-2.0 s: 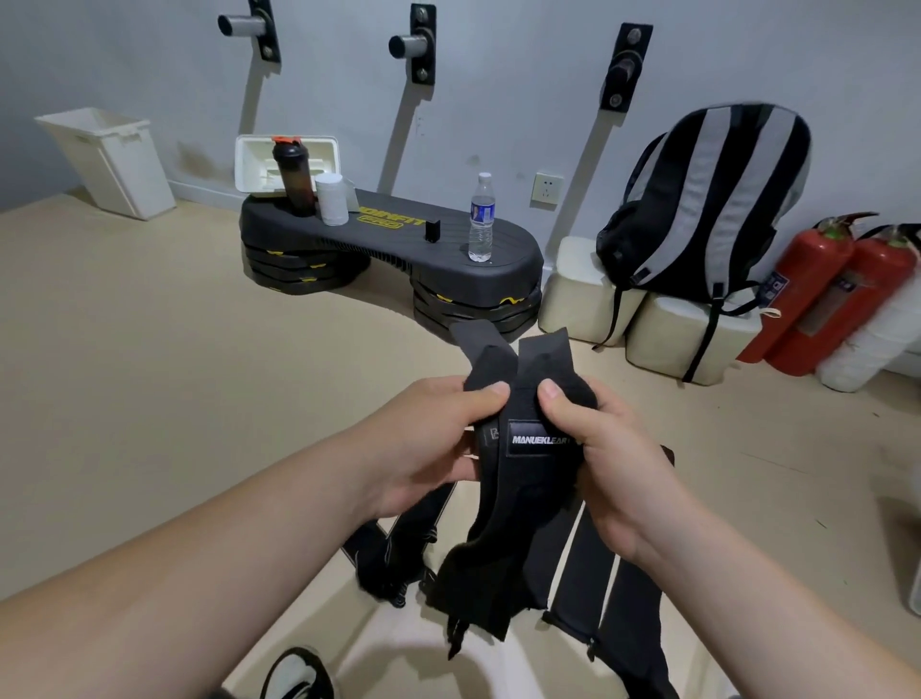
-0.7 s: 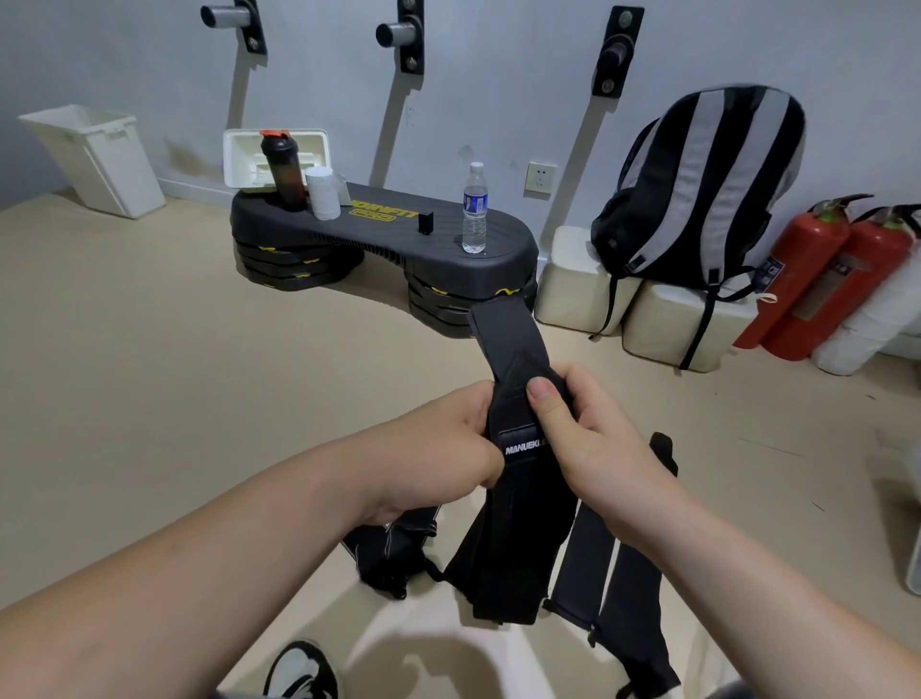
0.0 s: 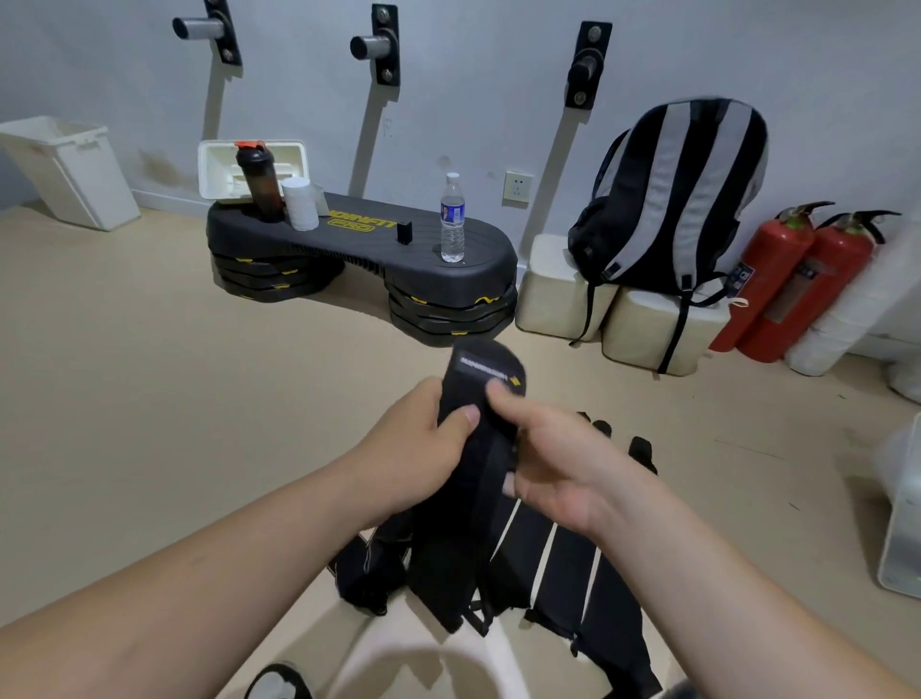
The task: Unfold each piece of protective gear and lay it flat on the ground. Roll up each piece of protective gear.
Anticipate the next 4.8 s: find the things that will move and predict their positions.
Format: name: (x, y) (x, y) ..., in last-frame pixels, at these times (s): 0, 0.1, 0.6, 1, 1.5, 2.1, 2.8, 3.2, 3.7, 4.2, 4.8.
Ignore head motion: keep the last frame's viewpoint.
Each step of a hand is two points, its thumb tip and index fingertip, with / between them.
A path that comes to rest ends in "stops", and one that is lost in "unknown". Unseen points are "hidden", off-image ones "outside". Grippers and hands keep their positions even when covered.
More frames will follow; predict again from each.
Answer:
pair of black wrist wraps with white logo patch: (463, 483) (457, 487) (476, 447) (470, 520) (424, 475) (439, 461) (448, 482) (449, 471) stops
pair of black wrist wraps with grey trim: (371, 565) (371, 565) (371, 565) (371, 565) (371, 565) (371, 565) (371, 565) (352, 451) (342, 488) (348, 462) (205, 369)
left hand: (473, 402)/(472, 403) (458, 385)/(463, 383) (472, 444)/(472, 438) (476, 451)/(480, 452) (403, 487)/(404, 482) (430, 487)/(436, 486) (411, 504)/(402, 522) (349, 498)/(346, 488) (339, 569)/(329, 539) (316, 505)/(318, 496) (385, 359)/(384, 352)
right hand: (486, 385)/(461, 398) (469, 408)/(448, 399) (522, 361)/(502, 359) (483, 427)/(483, 410) (463, 420)/(471, 380) (465, 456)/(467, 441) (467, 505)/(455, 472) (409, 508)/(421, 487) (396, 512)/(403, 512) (385, 501)/(391, 507) (375, 416)/(369, 384)

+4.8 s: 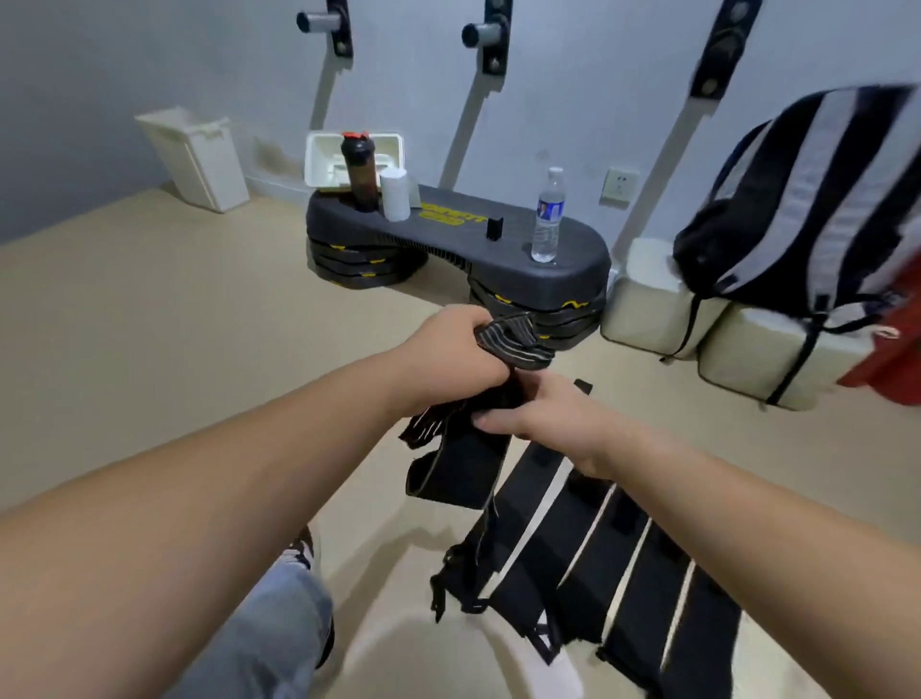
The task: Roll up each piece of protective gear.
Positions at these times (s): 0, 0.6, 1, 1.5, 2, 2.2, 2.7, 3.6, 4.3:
pair of black wrist wraps with grey trim: (475, 425) (703, 501) (694, 442) (704, 443) (640, 461) (622, 446) (593, 463) (614, 472) (609, 517)
left hand: (496, 366)/(496, 359) (683, 463)/(690, 478) (674, 391)/(676, 384) (661, 435)/(641, 441) (633, 455)/(643, 464) (605, 387)/(620, 387) (530, 376)/(528, 420) (612, 459)/(625, 422) (562, 387)/(578, 431)
right hand: (477, 425)/(471, 389) (734, 436)/(693, 406) (725, 394)/(708, 378) (774, 372)/(761, 360) (692, 386)/(652, 389) (646, 373)/(605, 409) (598, 426)/(587, 419) (642, 394)/(596, 415) (654, 388)/(648, 394)

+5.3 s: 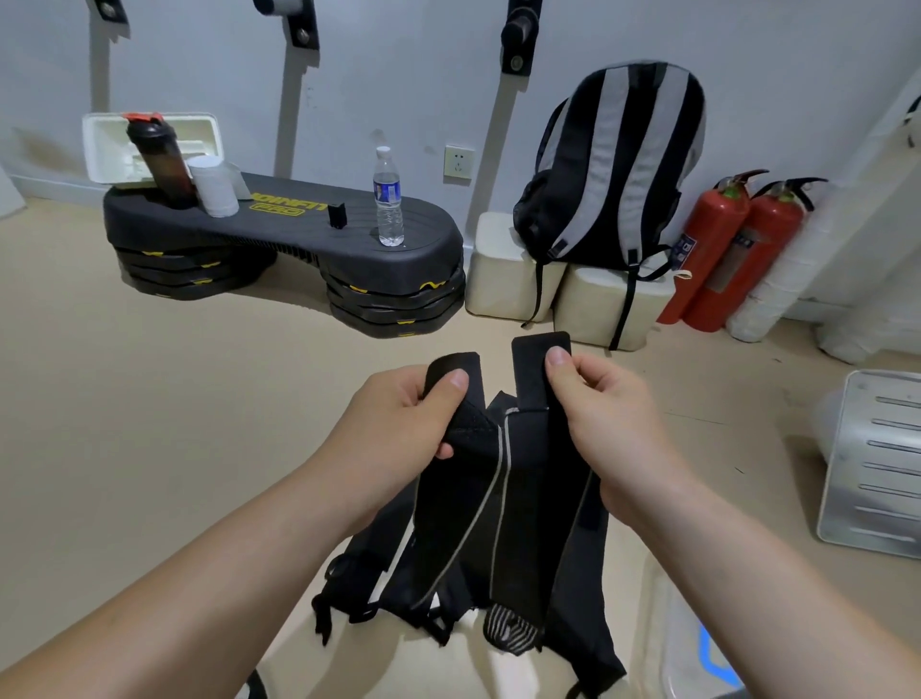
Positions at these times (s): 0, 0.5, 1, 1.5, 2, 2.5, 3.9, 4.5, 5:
pair of black wrist wraps with grey trim: (501, 490) (495, 470) (477, 496) (457, 477) (461, 478) (479, 473) (496, 451) (478, 454) (510, 424)
left hand: (450, 374)/(460, 421) (466, 359)/(461, 411) (437, 365)/(436, 413) (447, 377)/(435, 423) (455, 405)/(457, 402) (459, 402)/(472, 374) (473, 426)/(478, 434) (468, 417)/(465, 398) (483, 464)/(495, 461)
right hand: (549, 350)/(529, 389) (524, 375)/(494, 386) (514, 399)/(511, 399) (488, 405)/(488, 399) (501, 394)/(477, 397) (504, 392)/(478, 398) (519, 356)/(507, 357) (472, 381)/(453, 370) (558, 322)/(511, 327)

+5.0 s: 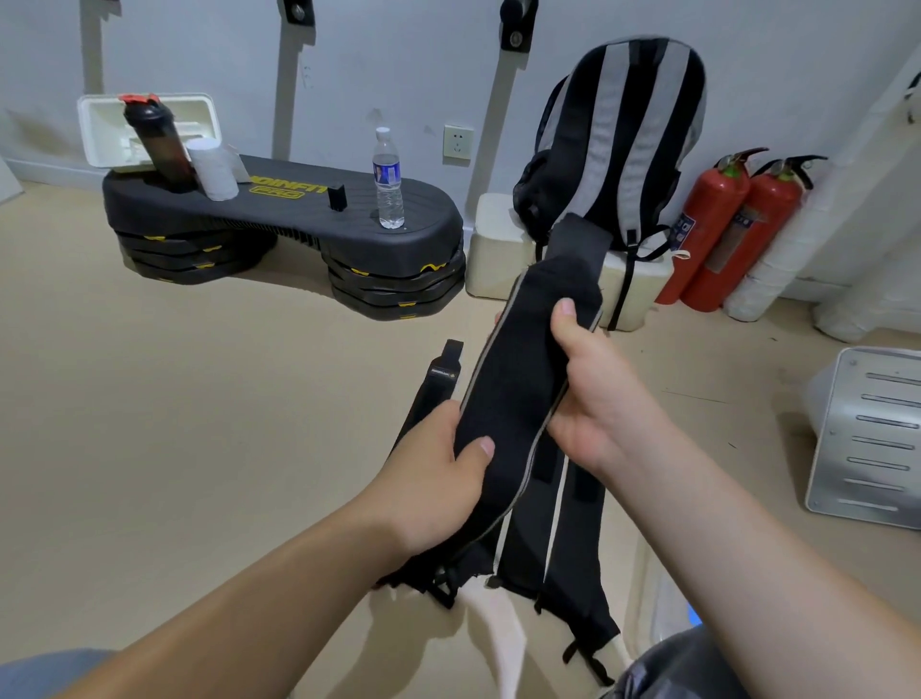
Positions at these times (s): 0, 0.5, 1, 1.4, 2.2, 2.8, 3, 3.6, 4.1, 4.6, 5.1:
pair of black wrist wraps with grey trim: (511, 396) (473, 416) (461, 444) (496, 410) (484, 416) (463, 409) (460, 407) (470, 416) (449, 400) (445, 433) (461, 412)
left hand: (486, 433)/(497, 431) (460, 372)/(468, 365) (459, 382)/(456, 357) (476, 421)/(496, 416) (471, 387)/(489, 402) (443, 376)/(471, 373) (438, 379)/(423, 377) (450, 397)/(452, 363) (424, 369)/(426, 383) (423, 372)/(448, 361) (432, 364)/(453, 343)
right hand: (556, 299)/(512, 305) (487, 310)/(443, 348) (465, 366)/(447, 361) (530, 319)/(496, 331) (491, 354)/(469, 364) (469, 380)/(448, 392) (469, 382)/(445, 380) (480, 360)/(460, 374) (470, 364)/(480, 345) (458, 370)/(447, 369) (473, 364)/(453, 344)

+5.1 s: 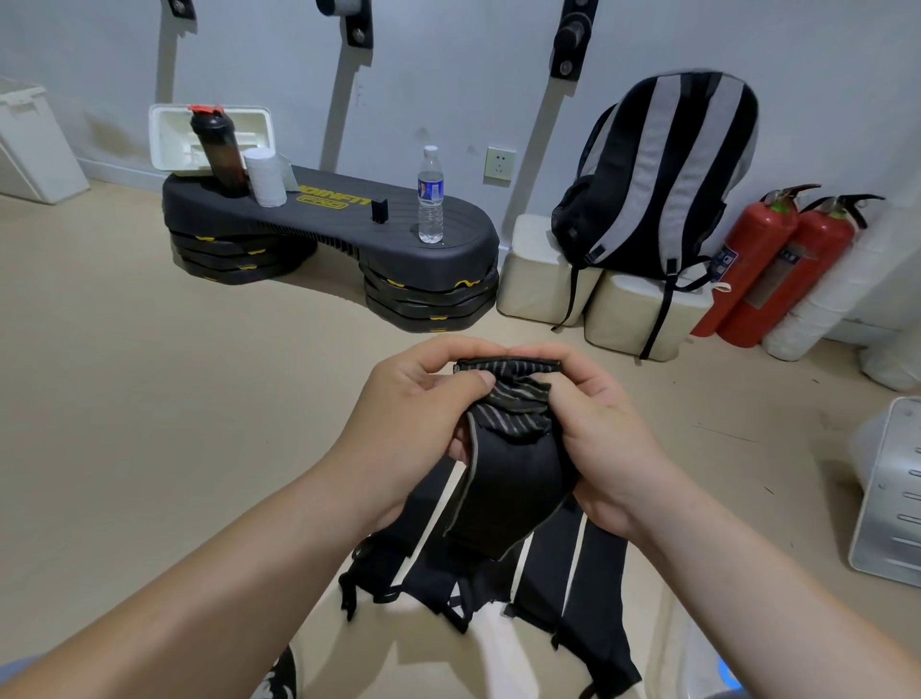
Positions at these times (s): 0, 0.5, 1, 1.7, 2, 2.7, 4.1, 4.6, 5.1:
left hand: (482, 382)/(506, 362) (492, 380)/(514, 388) (477, 377)/(496, 376) (495, 358)/(513, 386) (497, 372)/(507, 387) (501, 364)/(513, 352) (511, 371)/(517, 342) (461, 327)/(481, 381) (482, 334)/(466, 365)
right hand: (522, 384)/(506, 363) (537, 383)/(506, 374) (520, 380)/(498, 360) (531, 377)/(512, 360) (535, 382)/(505, 366) (517, 386)/(509, 357) (534, 361)/(509, 356) (491, 399)/(485, 383) (507, 360)/(475, 366)

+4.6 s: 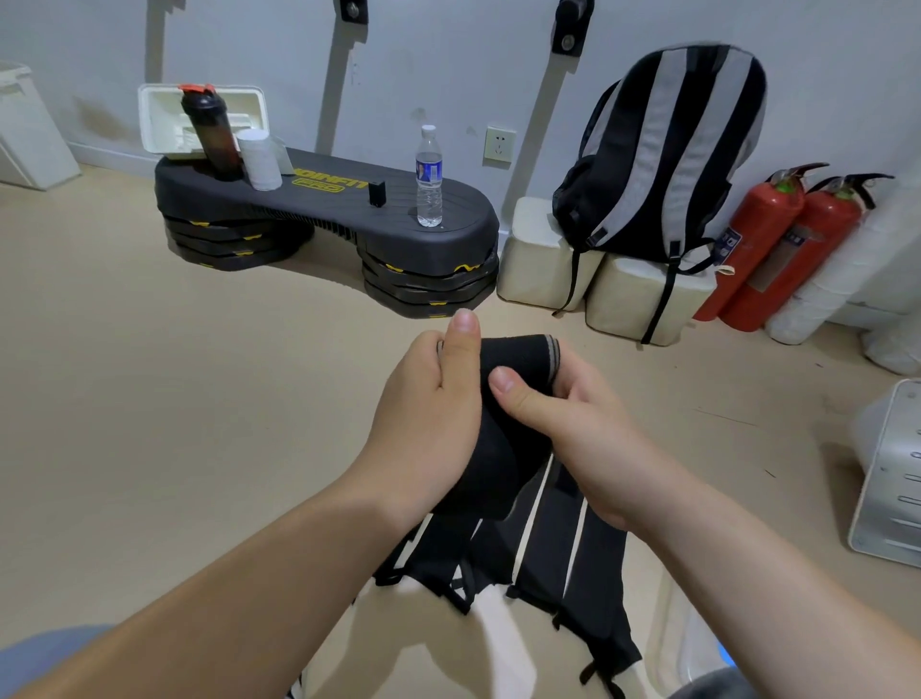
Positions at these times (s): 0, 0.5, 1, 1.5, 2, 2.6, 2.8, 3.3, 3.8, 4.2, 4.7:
pair of black wrist wraps with grey trim: (507, 406) (505, 424) (501, 405) (523, 405) (523, 382) (525, 371) (540, 373) (544, 365) (501, 376) (494, 357) (515, 357)
left hand: (463, 304)/(483, 361) (485, 309)/(469, 344) (490, 301)/(495, 332) (503, 306)/(521, 348) (511, 337)/(513, 310) (489, 312)/(480, 340) (525, 395)/(524, 397) (511, 390)/(490, 440) (481, 314)/(495, 349) (484, 347)/(474, 315) (519, 400)/(503, 372)
right hand: (493, 378)/(487, 363) (511, 338)/(477, 346) (520, 319)/(481, 328) (527, 342)/(502, 348) (529, 333)/(490, 340) (539, 323)/(499, 341) (556, 321)/(514, 350) (563, 315)/(538, 324) (489, 397)/(495, 334) (519, 329)/(475, 350) (525, 338)/(505, 338)

